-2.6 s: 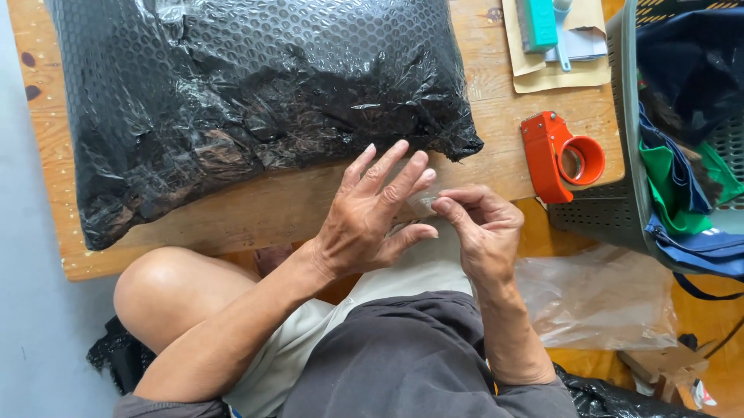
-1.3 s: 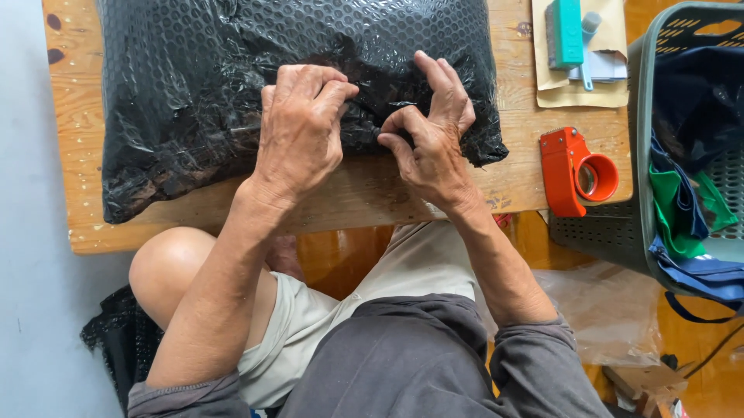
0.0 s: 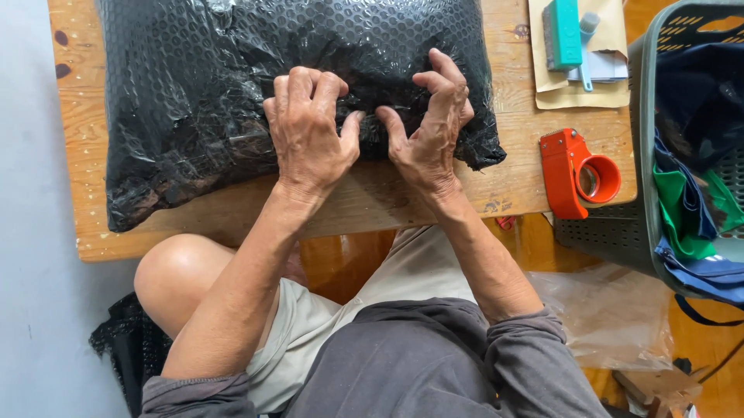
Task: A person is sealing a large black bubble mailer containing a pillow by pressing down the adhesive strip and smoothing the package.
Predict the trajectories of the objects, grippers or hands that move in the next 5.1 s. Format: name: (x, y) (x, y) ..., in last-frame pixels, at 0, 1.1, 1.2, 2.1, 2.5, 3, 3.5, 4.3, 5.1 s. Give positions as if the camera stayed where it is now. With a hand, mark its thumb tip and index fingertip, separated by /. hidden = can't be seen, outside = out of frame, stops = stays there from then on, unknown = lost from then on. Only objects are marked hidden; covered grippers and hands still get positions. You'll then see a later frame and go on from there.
orange tape dispenser: (575, 174) (575, 174) (575, 174) (575, 174) (575, 174) (575, 174) (575, 174) (575, 177) (486, 242)
left hand: (353, 110)/(344, 93) (359, 129)/(346, 91) (355, 128)/(345, 91) (332, 105)/(342, 97) (340, 108)/(343, 95) (339, 108)/(342, 96) (340, 108)/(343, 96) (449, 159)/(463, 156) (412, 195)/(421, 196)
right hand: (380, 110)/(412, 79) (369, 140)/(403, 84) (383, 142)/(404, 86) (342, 126)/(405, 77) (367, 137)/(403, 80) (407, 126)/(408, 88) (415, 112)/(407, 90) (550, 180)/(574, 176) (478, 252)/(483, 245)

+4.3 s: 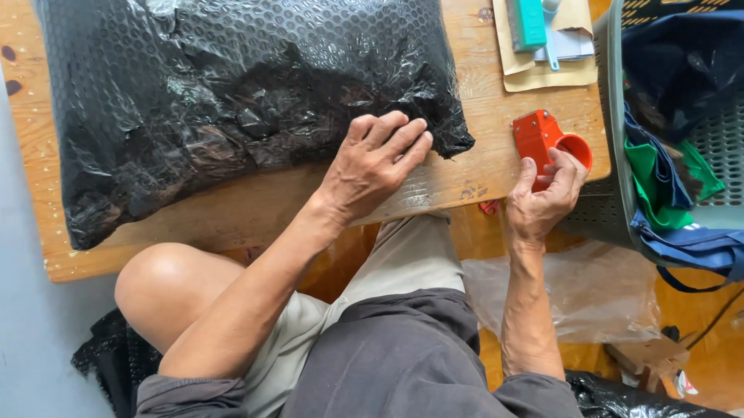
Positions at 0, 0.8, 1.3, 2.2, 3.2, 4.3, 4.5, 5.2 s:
orange tape dispenser: (549, 149) (465, 222) (405, 246) (398, 246) (404, 240) (542, 145) stops
piece of clear tape: hidden hidden hidden hidden (397, 195) (414, 169) (414, 170) (438, 193)
left hand: (417, 139)/(431, 136) (386, 180)/(397, 181) (392, 196)/(383, 188) (370, 173)/(361, 157) (396, 190)/(390, 155) (339, 172)/(387, 121) (327, 172)/(389, 123) (445, 254)/(431, 153)
right hand: (526, 155)/(550, 148) (458, 233)/(463, 225) (400, 256)/(400, 250) (384, 273)/(397, 258) (382, 260)/(390, 252) (506, 160)/(544, 162) (515, 148)/(549, 131) (450, 201)/(454, 199)

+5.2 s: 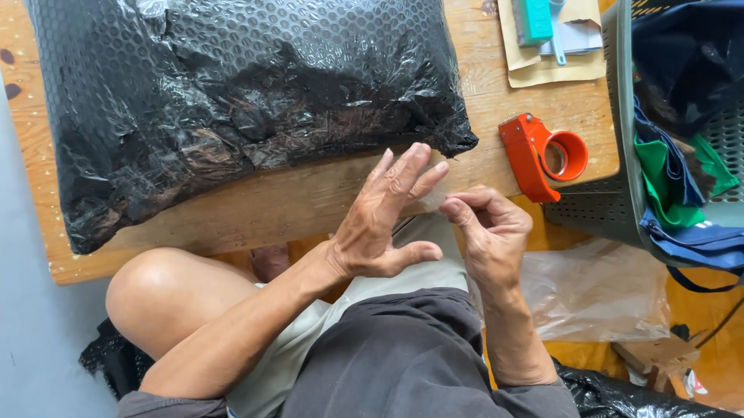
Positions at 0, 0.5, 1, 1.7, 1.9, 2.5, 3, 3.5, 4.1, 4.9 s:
piece of clear tape: (435, 197) (462, 166) (425, 149) (404, 134) (403, 130) (403, 124) (404, 115) stops
left hand: (443, 259)/(426, 157) (411, 142)/(414, 116) (392, 118)/(408, 100) (377, 136)/(401, 103) (398, 129)/(403, 102) (397, 120)/(398, 107) (394, 115)/(392, 108) (394, 111)/(395, 107) (395, 104)/(369, 38) (389, 103)/(369, 42)
right hand: (449, 205)/(452, 203) (472, 164)/(482, 159) (433, 154)/(437, 150) (409, 140)/(414, 133) (405, 137)/(412, 129) (402, 129)/(411, 122) (403, 124)/(446, 80) (407, 116)/(439, 75) (425, 120)/(439, 69) (424, 131)/(442, 68)

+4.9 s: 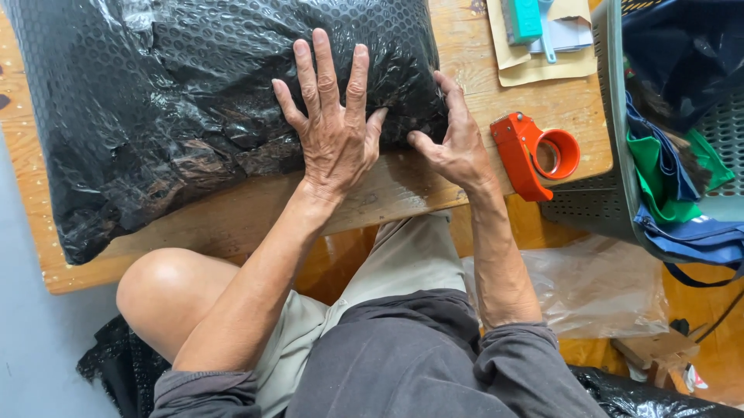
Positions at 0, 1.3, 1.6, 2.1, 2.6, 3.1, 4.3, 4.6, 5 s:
large black bubble-wrap package: (230, 79) (233, 78) (232, 79) (233, 81) (230, 76) (228, 75) (236, 43) (233, 42) (240, 47)
left hand: (383, 109)/(361, 49) (396, 115)/(363, 54) (410, 126)/(362, 56) (407, 114)/(360, 50) (406, 112)/(361, 48) (392, 126)/(365, 54) (247, 75)/(167, 9) (248, 86)/(168, 19) (251, 96)/(171, 26)
right hand: (417, 137)/(435, 74) (437, 116)/(464, 74) (423, 116)/(441, 81) (424, 116)/(432, 90) (409, 123)/(435, 92) (394, 139)/(435, 93) (339, 88)/(366, 19) (353, 84)/(367, 11) (385, 62)/(431, 16)

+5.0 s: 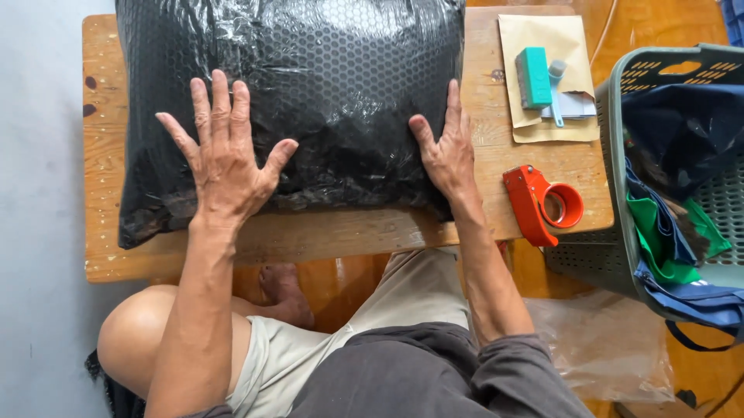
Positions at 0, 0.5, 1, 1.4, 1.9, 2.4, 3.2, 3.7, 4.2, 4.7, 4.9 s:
large black bubble-wrap package: (293, 102) (276, 158) (272, 158) (276, 158) (265, 158) (294, 133) (300, 128) (293, 132) (294, 141) stops
orange tape dispenser: (541, 204) (541, 204) (541, 204) (541, 204) (541, 204) (541, 204) (541, 204) (539, 201) (542, 205) (486, 283) (459, 280)
left hand: (297, 141)/(240, 83) (265, 140)/(217, 81) (257, 147)/(207, 86) (261, 166)/(151, 103) (239, 163)/(159, 126) (215, 151)/(216, 129) (241, 137)/(235, 102) (280, 159)/(214, 97) (446, 253)/(441, 204) (432, 215)/(455, 224) (441, 226)/(447, 225)
right hand: (413, 122)/(456, 86) (384, 287)/(397, 245) (382, 221)/(416, 176) (387, 229)/(447, 177) (387, 243)/(412, 189) (417, 137)/(433, 87) (423, 106)/(440, 59) (529, 193)/(561, 193) (521, 220)/(551, 218) (483, 304)/(488, 289) (456, 298)/(459, 287)

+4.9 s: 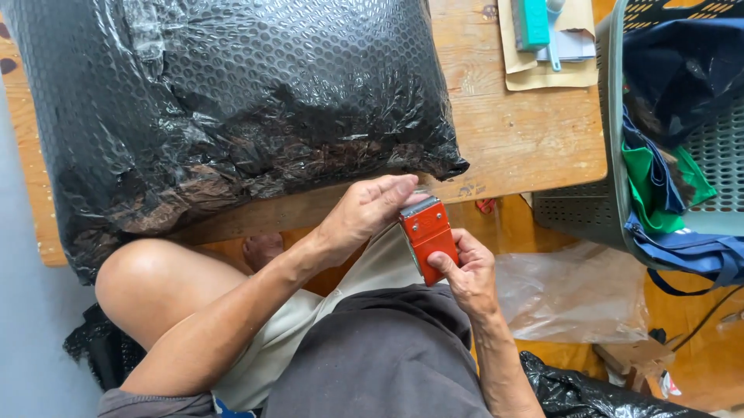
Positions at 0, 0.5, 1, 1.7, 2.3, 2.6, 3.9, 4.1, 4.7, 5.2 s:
orange tape dispenser: (429, 239) (405, 243) (401, 248) (412, 253) (553, 162) (543, 150) (479, 192) stops
piece of clear tape: hidden (407, 194) (399, 198) (404, 204) (421, 192) (370, 168) (177, 100) (165, 98) (176, 101) (176, 110)
left hand: (408, 182)/(418, 179) (395, 190)/(388, 161) (388, 189)/(386, 158) (420, 240)/(447, 219) (399, 208)/(381, 140) (299, 149)/(310, 106) (106, 101)/(73, 68) (121, 113)/(75, 72) (126, 108)/(77, 74) (185, 118)/(70, 69)
right hand: (427, 255)/(431, 244) (401, 255)/(404, 252) (386, 266)/(399, 259) (393, 261)/(401, 257) (518, 179)/(550, 180) (506, 164)/(551, 156) (185, 76)/(197, 59) (162, 78)/(169, 56) (166, 87)/(166, 60) (181, 94)/outside

